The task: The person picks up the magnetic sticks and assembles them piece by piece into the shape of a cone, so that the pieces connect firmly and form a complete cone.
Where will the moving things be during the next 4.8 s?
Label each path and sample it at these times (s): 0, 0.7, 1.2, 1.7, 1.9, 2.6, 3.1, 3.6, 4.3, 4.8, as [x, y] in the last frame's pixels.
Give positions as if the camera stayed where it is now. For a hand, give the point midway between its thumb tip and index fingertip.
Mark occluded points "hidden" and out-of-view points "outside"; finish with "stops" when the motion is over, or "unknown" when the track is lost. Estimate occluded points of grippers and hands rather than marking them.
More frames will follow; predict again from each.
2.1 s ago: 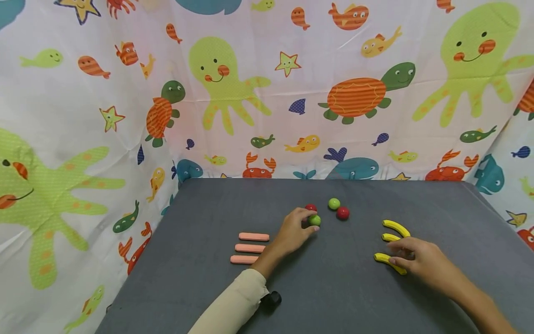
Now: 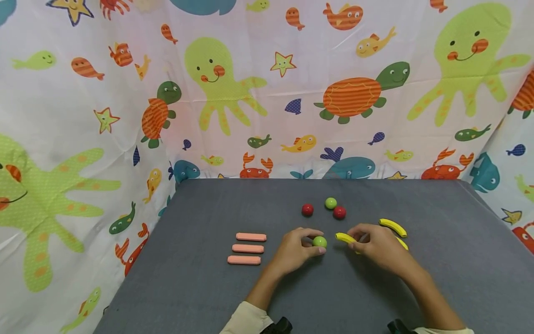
green magnetic ball: [320, 243] [320, 243] [323, 245] [324, 249] [326, 247] [334, 249] [337, 251] [335, 257] stops
curved yellow magnetic stick: [351, 241] [347, 247] [344, 251] [343, 254] [345, 259] [338, 270] [327, 266] [321, 268] stops
left hand: [325, 242] [325, 242] [327, 244] [326, 246] [325, 245] [330, 250] [323, 264] [332, 255] stops
right hand: [348, 242] [345, 249] [341, 251] [341, 255] [338, 250] [334, 249] [336, 248] [336, 254] [366, 229] [384, 226]

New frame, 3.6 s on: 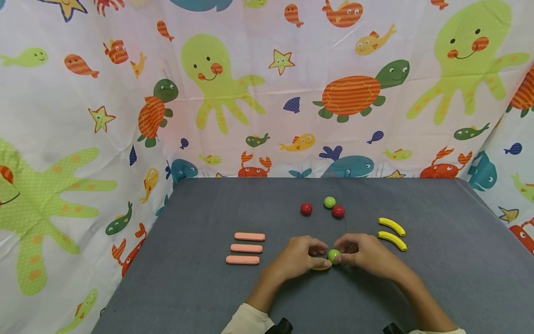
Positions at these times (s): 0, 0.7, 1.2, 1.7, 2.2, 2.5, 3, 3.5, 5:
curved yellow magnetic stick: [394, 238] [394, 238] [393, 240] [393, 240] [391, 245] [389, 245] [377, 242] [361, 243] [349, 247]
right hand: [335, 253] [365, 228] [383, 225] [386, 231] [386, 237] [383, 240] [372, 237] [357, 237] [346, 239]

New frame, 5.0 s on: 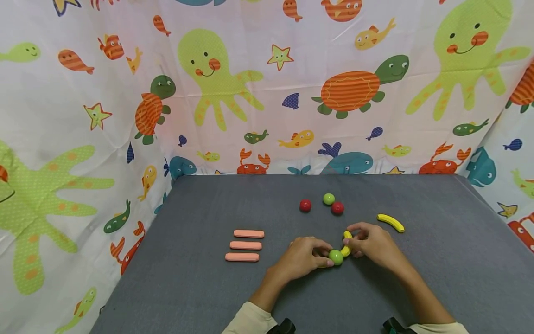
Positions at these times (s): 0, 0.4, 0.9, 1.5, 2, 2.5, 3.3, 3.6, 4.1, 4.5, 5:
green magnetic ball: [335, 257] [338, 256] [340, 257] [349, 259] [350, 259] [352, 258] stops
curved yellow magnetic stick: hidden [320, 260] [324, 266] [342, 277] [350, 280] [351, 280] [352, 281] stops
left hand: [335, 256] [328, 256] [322, 264] [336, 278] [345, 284] [345, 283] [320, 225] [311, 210] [311, 202] [314, 204] [311, 206]

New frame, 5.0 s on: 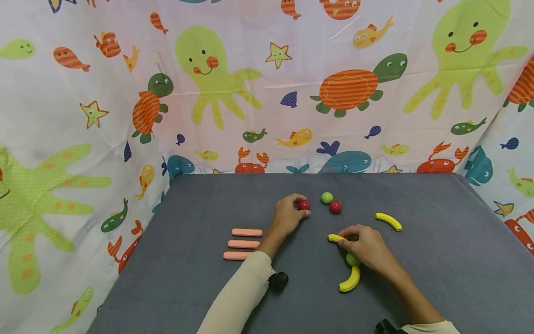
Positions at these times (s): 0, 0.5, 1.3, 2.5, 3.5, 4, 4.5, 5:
green magnetic ball: [353, 259] [353, 258] [348, 258] [347, 258] [346, 260] [340, 267] [320, 266] [310, 264]
red magnetic ball: [304, 206] [310, 212] [317, 228] [322, 231] [324, 231] [338, 235] [343, 243] [341, 250]
curved yellow magnetic stick: [352, 281] [351, 279] [340, 279] [338, 277] [336, 278] [320, 271] [303, 258] [298, 250]
curved yellow magnetic stick: [342, 241] [343, 240] [341, 238] [341, 238] [343, 245] [348, 252] [340, 263] [330, 268]
left hand: [310, 205] [315, 210] [322, 226] [328, 240] [330, 273] [312, 259] [303, 244] [303, 237]
right hand: [338, 239] [339, 237] [337, 235] [335, 231] [324, 228] [335, 230] [338, 240] [338, 247]

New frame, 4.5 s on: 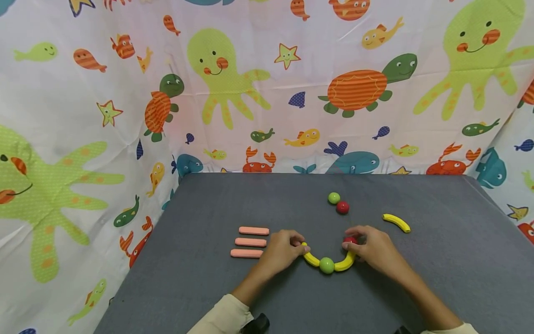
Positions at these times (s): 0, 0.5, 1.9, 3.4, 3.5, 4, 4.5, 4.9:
red magnetic ball: [350, 243] [347, 251] [338, 257] stops
curved yellow magnetic stick: [310, 257] [305, 249] [300, 233] stops
curved yellow magnetic stick: [346, 263] [336, 267] [321, 264] hidden hidden hidden hidden hidden
left hand: [309, 244] [309, 237] [337, 240] [342, 254] stops
right hand: [344, 240] [344, 247] [347, 228] [389, 207] [389, 209] [387, 215] [389, 221] [389, 223]

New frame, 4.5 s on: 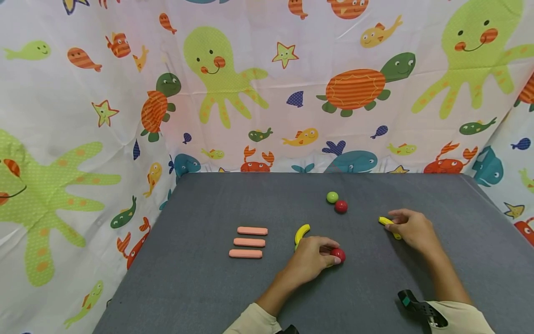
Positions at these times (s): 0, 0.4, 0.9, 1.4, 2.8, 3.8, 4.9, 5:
green magnetic ball: hidden hidden hidden hidden hidden [302, 249] [319, 263] [318, 262]
red magnetic ball: [338, 255] [338, 255] [338, 254] [338, 255] [337, 255] [338, 256] [353, 254] [352, 254]
curved yellow magnetic stick: [300, 234] [300, 234] [300, 234] [300, 234] [300, 234] [299, 232] [311, 244] [311, 244]
curved yellow magnetic stick: hidden hidden hidden hidden hidden [319, 263] [340, 268] [339, 268]
curved yellow magnetic stick: [391, 225] [391, 226] [378, 226] [360, 230] [346, 237] stops
left hand: [342, 253] [342, 253] [341, 252] [341, 251] [341, 252] [304, 225] [316, 239] [316, 238]
right hand: [388, 220] [387, 222] [374, 221] [355, 225] [342, 230] stops

